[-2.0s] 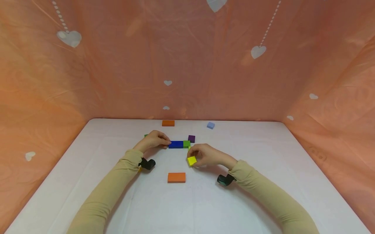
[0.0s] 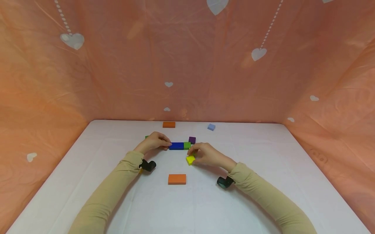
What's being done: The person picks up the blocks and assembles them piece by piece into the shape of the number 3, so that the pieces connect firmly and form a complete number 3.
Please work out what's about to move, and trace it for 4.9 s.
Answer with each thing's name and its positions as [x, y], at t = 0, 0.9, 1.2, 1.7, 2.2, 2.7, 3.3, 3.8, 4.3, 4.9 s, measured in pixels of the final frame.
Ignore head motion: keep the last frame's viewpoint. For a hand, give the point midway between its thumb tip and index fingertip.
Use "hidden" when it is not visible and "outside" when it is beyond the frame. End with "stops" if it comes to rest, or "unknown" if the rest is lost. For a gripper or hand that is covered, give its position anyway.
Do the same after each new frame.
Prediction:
orange rectangular block: [177, 179] [177, 179] [177, 179] [177, 179] [177, 179] [177, 179] [177, 179] [178, 176] [180, 169] [181, 166]
right hand: [188, 159] [189, 158] [190, 153] [184, 157] [175, 172] [174, 177] [173, 179] [174, 176] [176, 168] [177, 165]

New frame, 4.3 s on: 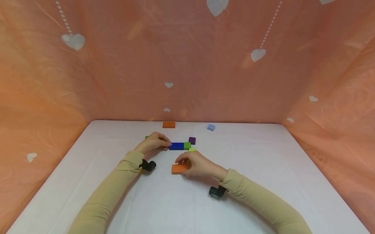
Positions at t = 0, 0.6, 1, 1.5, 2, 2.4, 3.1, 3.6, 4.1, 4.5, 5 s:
left hand: [168, 144] [168, 144] [168, 144] [168, 145] [168, 145] [168, 144] [168, 144] [169, 144] [168, 144] [167, 143] [147, 134]
right hand: [176, 169] [177, 165] [179, 165] [180, 165] [180, 164] [182, 163] stops

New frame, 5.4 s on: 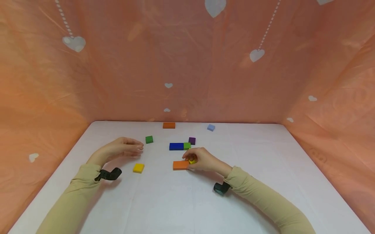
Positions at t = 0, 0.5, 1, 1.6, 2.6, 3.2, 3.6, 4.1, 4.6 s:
golden yellow square block: [138, 168] [138, 168] [139, 168] [139, 168] [157, 163] [166, 164] stops
left hand: [138, 147] [136, 160] [136, 166] [137, 168] [155, 163] [163, 164] [165, 164] stops

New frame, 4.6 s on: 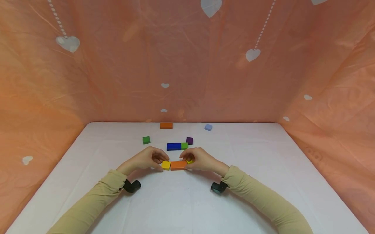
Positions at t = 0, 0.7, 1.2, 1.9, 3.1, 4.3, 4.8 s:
left hand: [164, 165] [158, 158] [161, 163] stops
right hand: [180, 164] [180, 164] [180, 164] [180, 164] [183, 151] [210, 122] [208, 126]

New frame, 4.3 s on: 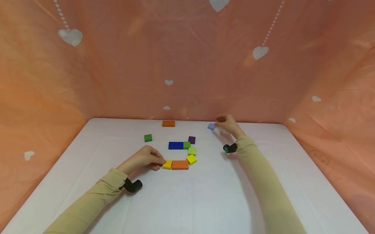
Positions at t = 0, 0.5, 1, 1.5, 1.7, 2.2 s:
light blue square block: [212, 127] [211, 127] [210, 126] [205, 125] [201, 125] [193, 129]
right hand: [213, 121] [211, 125] [209, 125] [203, 124] [199, 125] [191, 128]

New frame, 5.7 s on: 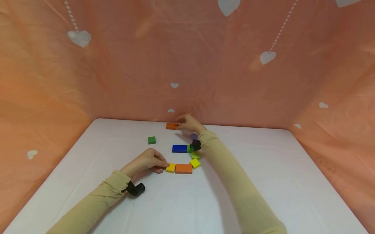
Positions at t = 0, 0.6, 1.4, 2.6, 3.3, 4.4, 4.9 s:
orange rectangular block: [172, 126] [172, 127] [172, 128] [184, 131] stops
right hand: [174, 125] [170, 126] [172, 127] [183, 130] stops

